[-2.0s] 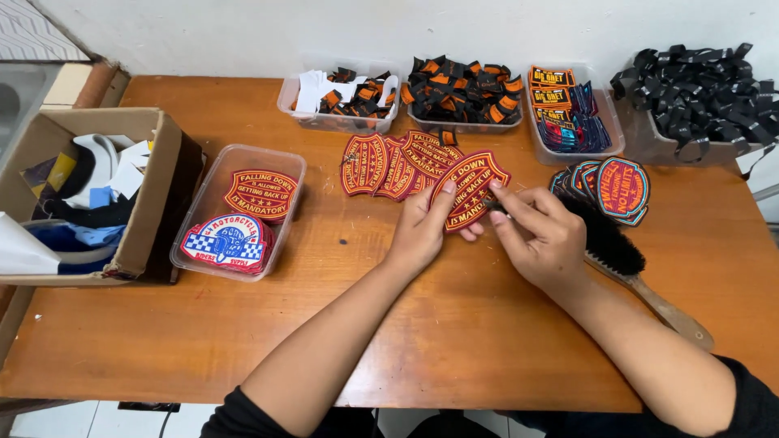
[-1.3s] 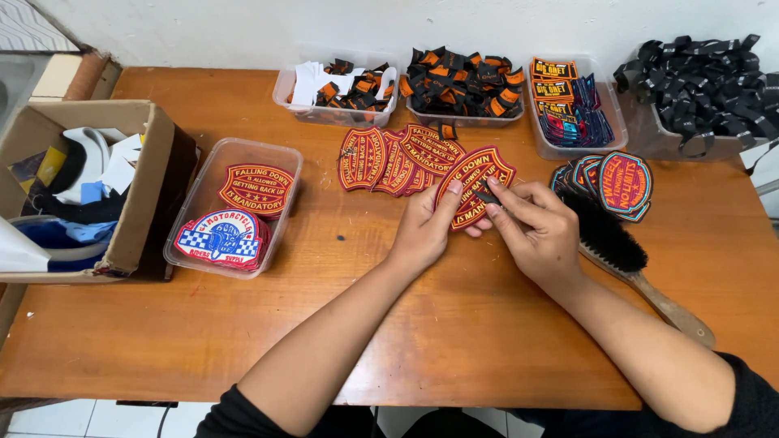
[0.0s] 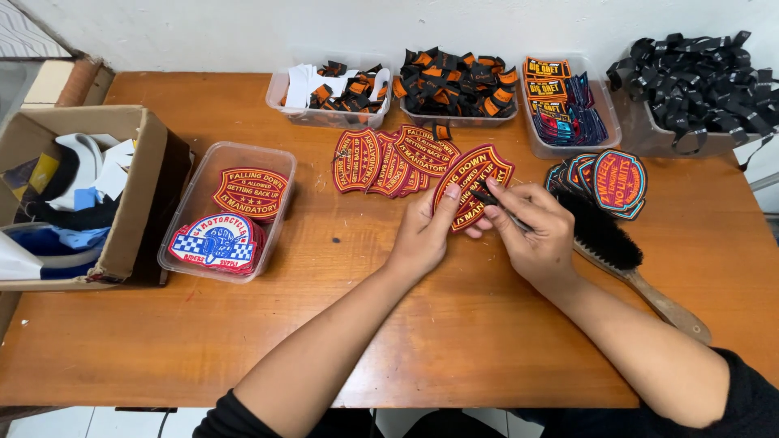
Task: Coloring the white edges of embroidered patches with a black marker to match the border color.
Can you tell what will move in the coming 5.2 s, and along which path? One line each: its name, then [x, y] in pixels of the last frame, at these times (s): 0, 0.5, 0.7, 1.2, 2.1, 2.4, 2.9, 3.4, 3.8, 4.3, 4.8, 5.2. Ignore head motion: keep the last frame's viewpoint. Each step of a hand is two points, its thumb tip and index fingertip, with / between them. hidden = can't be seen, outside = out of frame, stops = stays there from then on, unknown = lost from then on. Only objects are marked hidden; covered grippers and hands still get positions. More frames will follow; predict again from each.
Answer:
small black thread snips: [502, 207] [500, 207] [498, 208] [496, 210] [509, 204] stops
left hand: [457, 183]/[477, 202] [450, 181]/[472, 203] [449, 180]/[470, 201] [450, 182]/[470, 204] [449, 180]/[470, 203] [464, 188]/[465, 213] [469, 192]/[467, 214] stops
right hand: [489, 204]/[490, 183] [486, 204]/[483, 196] [481, 208]/[482, 198] [485, 205]/[482, 202] [499, 200]/[497, 193] [495, 196]/[501, 187] [500, 192]/[506, 186] [499, 192]/[506, 186] [500, 192]/[508, 188] [502, 194]/[504, 192] [499, 193]/[502, 189] [495, 194]/[498, 197]

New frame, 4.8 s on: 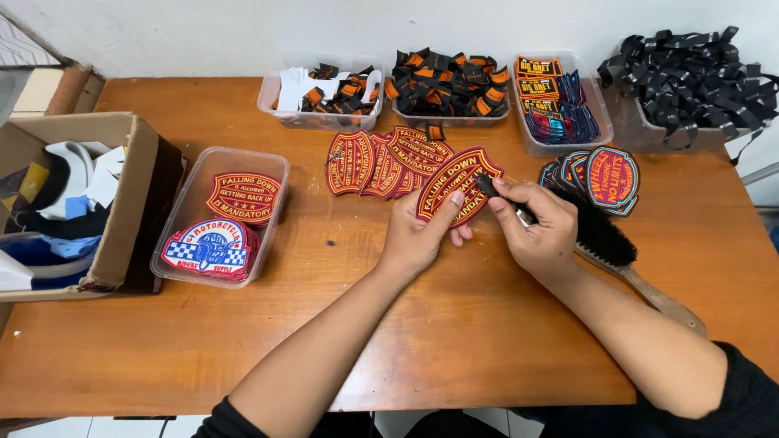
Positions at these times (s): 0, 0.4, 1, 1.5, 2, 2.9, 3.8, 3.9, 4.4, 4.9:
red and yellow embroidered patch: [460, 187] [461, 189] [459, 186] [461, 188] [460, 188] [471, 202] [469, 212] stops
small black thread snips: [505, 200] [504, 200] [505, 201] [504, 200] [504, 200] [554, 182] [504, 207] stops
left hand: [463, 192]/[463, 213] [464, 194]/[465, 215] [461, 192]/[461, 214] [464, 194]/[462, 215] [464, 193]/[462, 215] [463, 203]/[471, 222] [471, 209]/[474, 183] [469, 204]/[474, 183] [463, 202]/[471, 182] [458, 198]/[471, 187]
right hand: [492, 193]/[494, 189] [487, 194]/[491, 197] [491, 193]/[493, 195] [491, 193]/[492, 197] [492, 194]/[492, 196] [538, 176]/[521, 183] [484, 200]/[491, 188] [486, 197]/[493, 185] [490, 196]/[498, 186] [487, 198]/[493, 193]

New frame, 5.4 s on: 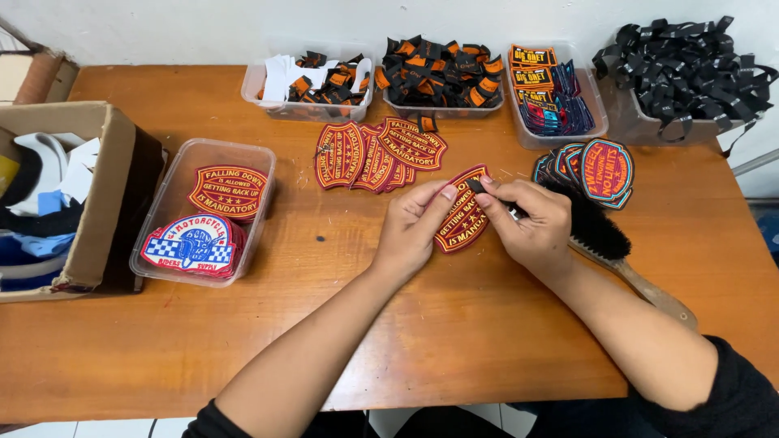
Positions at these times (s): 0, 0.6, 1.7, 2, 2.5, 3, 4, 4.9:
red and yellow embroidered patch: [461, 208] [462, 206] [457, 211] [456, 213] [456, 212] [446, 206] stops
right hand: [478, 190]/[480, 188] [477, 193]/[480, 194] [476, 208]/[490, 169] [474, 203]/[482, 187] [489, 189]/[493, 160] [476, 197]/[478, 177] stops

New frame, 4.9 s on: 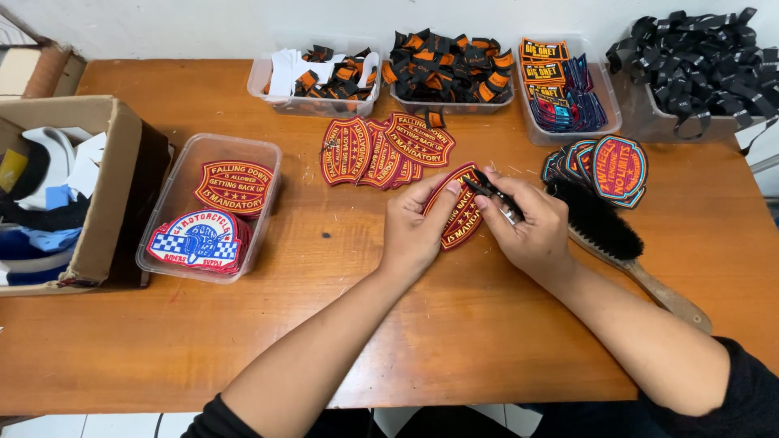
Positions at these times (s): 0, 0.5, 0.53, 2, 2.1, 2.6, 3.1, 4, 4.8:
small black thread snips: [495, 197] [496, 197] [496, 198] [511, 201] [493, 207] stops
left hand: [459, 182]/[464, 169] [459, 184]/[464, 171] [459, 184]/[464, 171] [442, 201]/[464, 170] [436, 201]/[454, 162] [436, 215]/[449, 155] [440, 227]/[460, 166] [429, 225]/[457, 163] [433, 223]/[449, 161]
right hand: [480, 194]/[487, 176] [484, 191]/[485, 178] [483, 193]/[484, 178] [495, 191]/[489, 178] [476, 203]/[477, 182] stops

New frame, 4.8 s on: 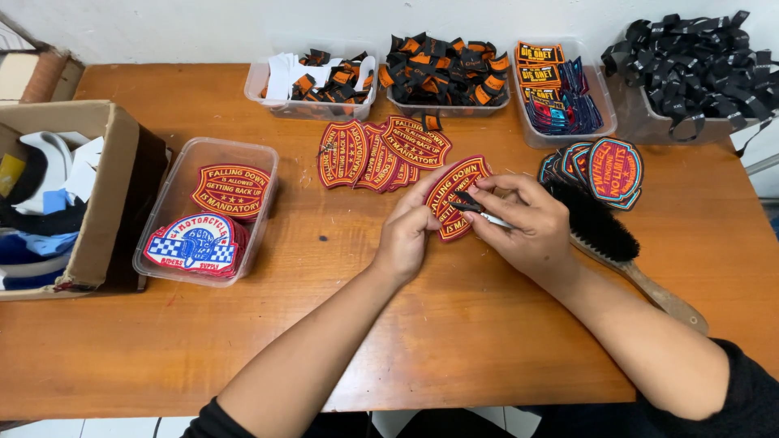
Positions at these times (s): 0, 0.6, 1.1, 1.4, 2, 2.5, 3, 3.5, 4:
red and yellow embroidered patch: [460, 198] [462, 175] stops
left hand: [429, 226]/[445, 164] [456, 197]/[461, 168] [456, 202]/[464, 175] [442, 190]/[461, 176] stops

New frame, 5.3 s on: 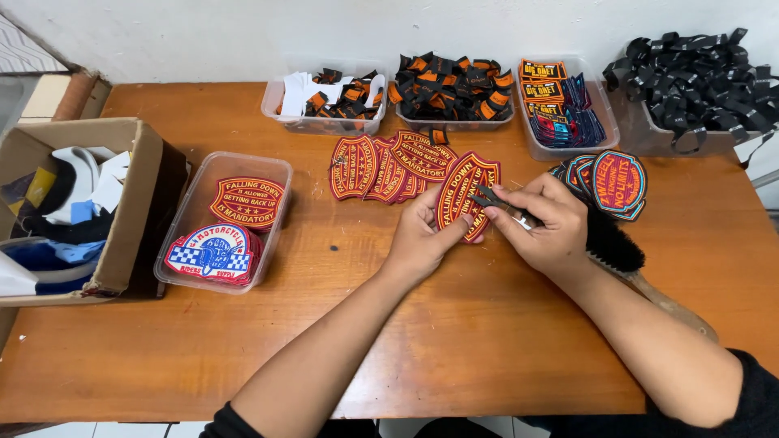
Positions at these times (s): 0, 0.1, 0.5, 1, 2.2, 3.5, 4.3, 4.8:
red and yellow embroidered patch: [467, 197] [469, 198] [468, 202] [464, 198] [482, 207] [461, 202] [474, 241] [476, 243]
small black thread snips: [503, 207] [503, 207] [517, 198] [520, 198] [518, 209] [489, 268] [486, 237] [485, 233]
left hand: [482, 220]/[472, 182] [482, 221]/[473, 181] [473, 221]/[469, 184] [448, 198]/[460, 176] [473, 212]/[483, 189] [433, 185]/[449, 165] [465, 212]/[479, 220] [466, 207]/[480, 198]
right hand: [493, 204]/[497, 188] [492, 204]/[496, 189] [505, 193]/[512, 175] [503, 194]/[514, 175] [478, 209]/[492, 200] [460, 272]/[445, 260] [485, 218]/[497, 228] [488, 208]/[515, 238]

